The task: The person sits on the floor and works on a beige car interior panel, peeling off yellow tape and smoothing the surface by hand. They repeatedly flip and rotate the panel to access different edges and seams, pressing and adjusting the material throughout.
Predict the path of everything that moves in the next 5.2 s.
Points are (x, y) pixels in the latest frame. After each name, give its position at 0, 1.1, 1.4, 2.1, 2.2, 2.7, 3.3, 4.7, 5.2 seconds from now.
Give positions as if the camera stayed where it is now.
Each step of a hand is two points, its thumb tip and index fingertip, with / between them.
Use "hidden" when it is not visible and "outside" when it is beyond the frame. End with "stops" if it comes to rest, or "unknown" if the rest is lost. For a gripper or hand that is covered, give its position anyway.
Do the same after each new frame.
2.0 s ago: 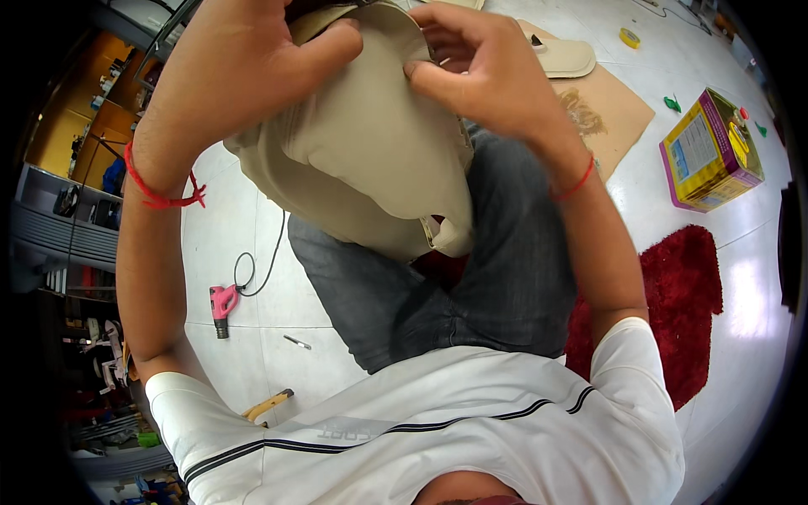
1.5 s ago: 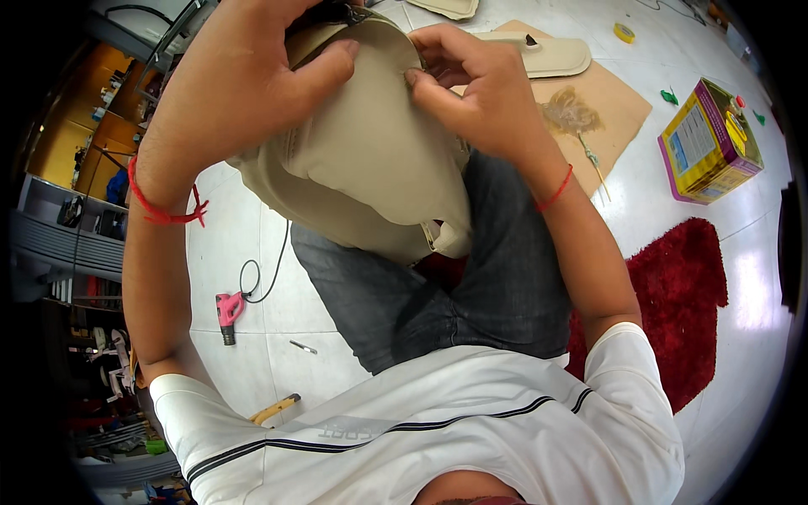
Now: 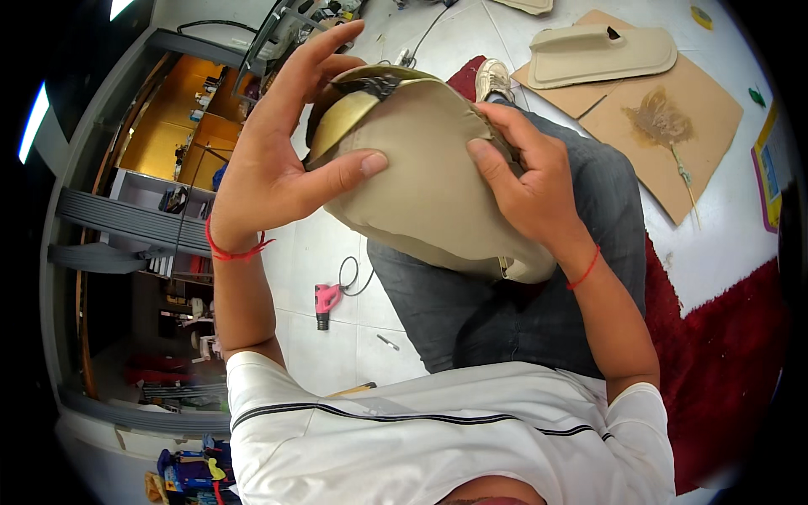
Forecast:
beige leather-covered car interior panel: (423, 177) (403, 210) (406, 212) (426, 227) (422, 230) (422, 232) (420, 230) (420, 196) (429, 194)
left hand: (379, 157)/(360, 43) (376, 104)/(377, 83) (382, 103)/(371, 78) (394, 101)/(381, 77) (383, 102)/(367, 83) (373, 103)/(372, 102) (393, 118)/(381, 107) (424, 115)/(440, 81) (427, 73)/(450, 77)
right hand: (482, 140)/(473, 108) (420, 48)/(400, 42) (420, 45)/(399, 41) (434, 87)/(425, 65) (445, 85)/(428, 68) (446, 94)/(433, 74) (438, 86)/(443, 81) (441, 111)/(430, 38) (453, 81)/(451, 57)

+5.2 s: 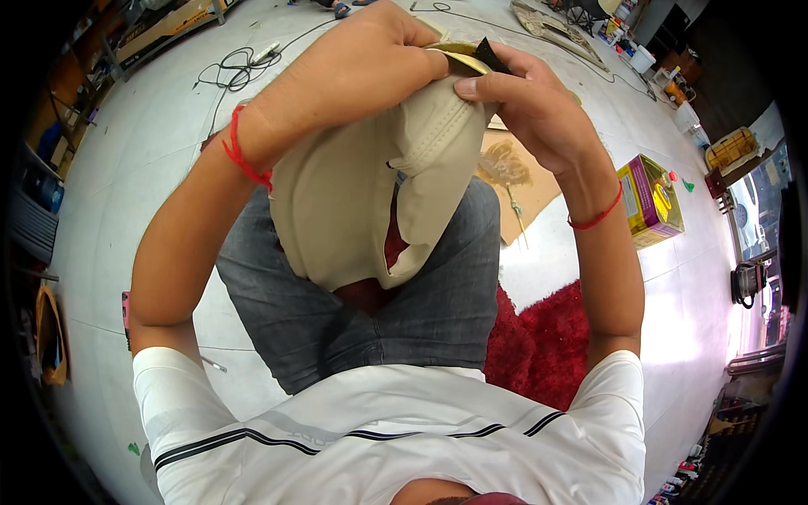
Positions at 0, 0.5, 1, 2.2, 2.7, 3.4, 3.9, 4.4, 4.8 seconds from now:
beige leather-covered car interior panel: (360, 177) (360, 180) (361, 183) (381, 168) (375, 174) (365, 173) (361, 192) (374, 168) (372, 164)
left hand: (435, 67)/(430, 78) (427, 138)/(427, 83) (424, 90)/(415, 85) (478, 65)/(438, 53) (435, 62)/(455, 41) (413, 78)/(413, 74) (417, 70)/(391, 54) (445, 63)/(395, 65) (389, 86)/(382, 86)
right hand: (462, 86)/(441, 64) (439, 92)/(446, 62) (481, 82)/(458, 71) (510, 87)/(475, 72) (502, 75)/(489, 66) (522, 46)/(482, 47) (449, 73)/(481, 68) (487, 65)/(459, 65) (490, 65)/(481, 66)

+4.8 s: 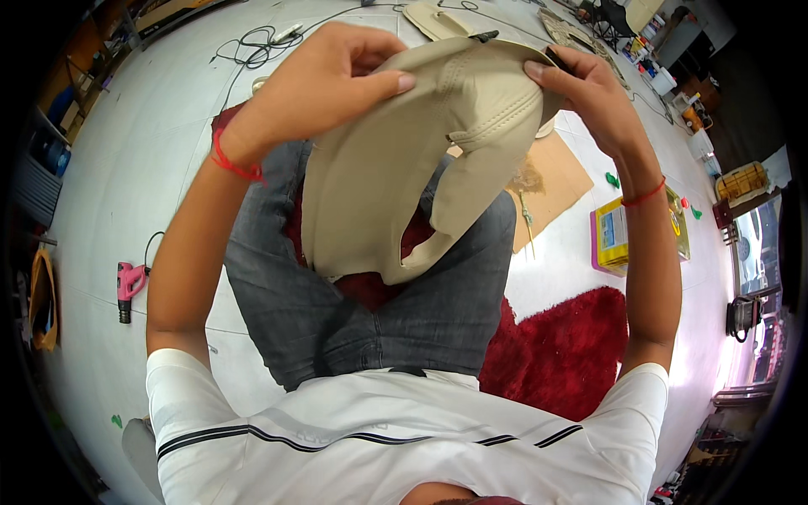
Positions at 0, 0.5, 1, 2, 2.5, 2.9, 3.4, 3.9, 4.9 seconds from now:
beige leather-covered car interior panel: (394, 158) (378, 164) (384, 166) (393, 171) (406, 180) (417, 201) (404, 173) (410, 169) (389, 149)
left hand: (422, 78)/(414, 78) (421, 61)/(415, 55) (448, 81)/(436, 73) (449, 92)/(441, 80) (442, 78)/(452, 54) (487, 85)/(491, 71) (478, 70)/(445, 93) (462, 85)/(456, 85) (462, 51)/(432, 56)
right hand: (526, 71)/(516, 71) (449, 60)/(475, 50) (453, 52)/(476, 66) (483, 87)/(490, 74) (478, 67)/(509, 76) (516, 59)/(491, 42) (512, 70)/(489, 37) (518, 74)/(494, 36) (531, 82)/(516, 71)

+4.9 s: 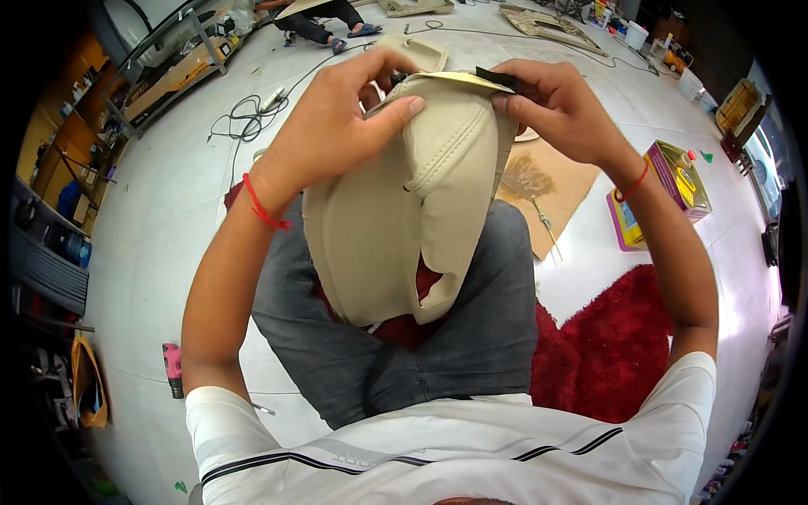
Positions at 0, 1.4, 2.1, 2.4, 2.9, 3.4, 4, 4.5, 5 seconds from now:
beige leather-covered car interior panel: (385, 208) (401, 215) (421, 220) (423, 220) (419, 211) (420, 213) (417, 185) (330, 196) (295, 202)
left hand: (423, 97)/(399, 108) (483, 118)/(455, 138) (502, 112)/(500, 102) (505, 115)/(505, 113) (496, 118)/(478, 133) (481, 134)/(477, 127) (397, 213)/(381, 188) (344, 119)/(350, 102) (292, 187)/(299, 173)
right hand: (500, 102)/(484, 94) (517, 103)/(529, 70) (509, 128)/(559, 84) (506, 139)/(557, 88) (505, 150)/(547, 96) (551, 106)/(558, 88) (489, 150)/(528, 101) (527, 89)/(500, 77) (354, 139)/(341, 172)

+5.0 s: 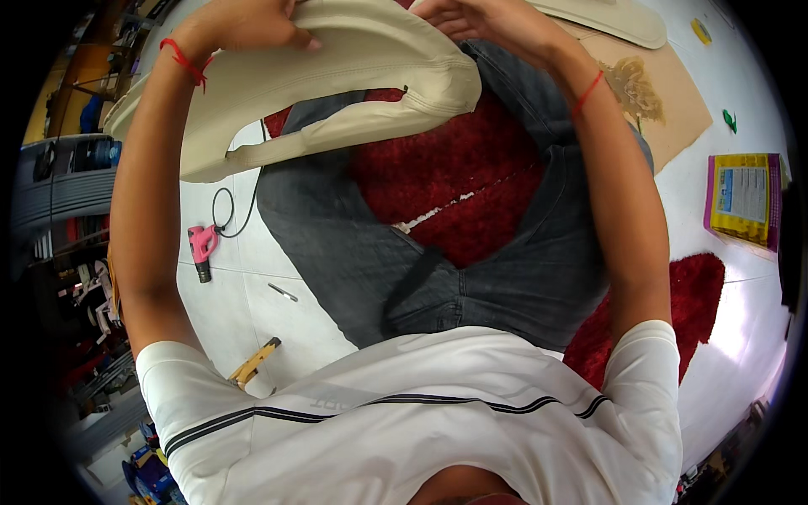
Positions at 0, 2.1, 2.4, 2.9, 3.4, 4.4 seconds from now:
beige leather-covered car interior panel: (309, 69) (340, 78) (334, 77) (335, 85) (381, 103) (276, 190)
right hand: outside/(385, 24) (368, 32)/(368, 47) (391, 28)/(399, 54) (384, 26)/(389, 57) (432, 30)/(437, 71) (321, 344)/(298, 294)

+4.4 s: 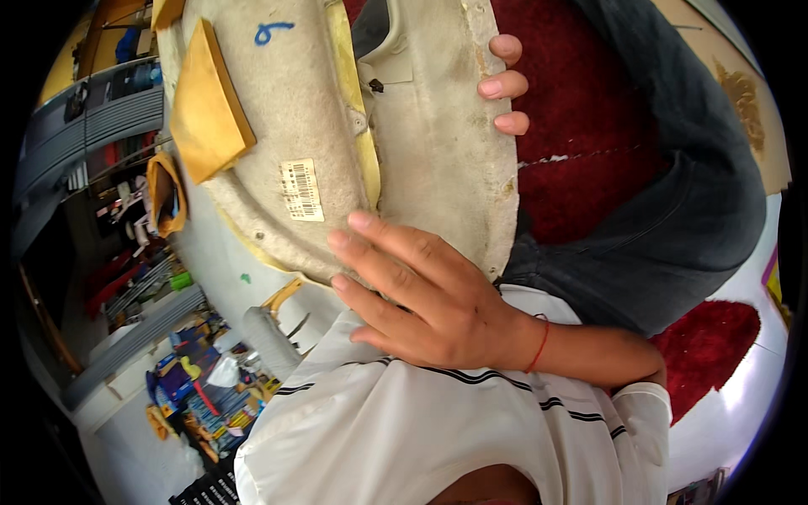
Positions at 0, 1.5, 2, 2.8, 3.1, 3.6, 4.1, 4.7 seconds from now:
beige leather-covered car interior panel: (335, 126) (357, 182) (365, 175) (592, 133) (594, 142) (589, 154) (607, 173) (600, 150)
left hand: (349, 40)/outside (373, 44)/(464, 19) (384, 29)/(474, 8) (550, 189)/(532, 129) (538, 202)/(549, 178) (544, 214)/(530, 175) (574, 253)/(558, 188) (578, 249)/(565, 181)
right hand: (374, 330)/(354, 275) (409, 349)/(413, 312) (419, 332)/(425, 285) (602, 228)/(616, 202) (584, 245)/(600, 225) (567, 273)/(573, 253) (619, 320)/(618, 295) (592, 231)/(586, 187)

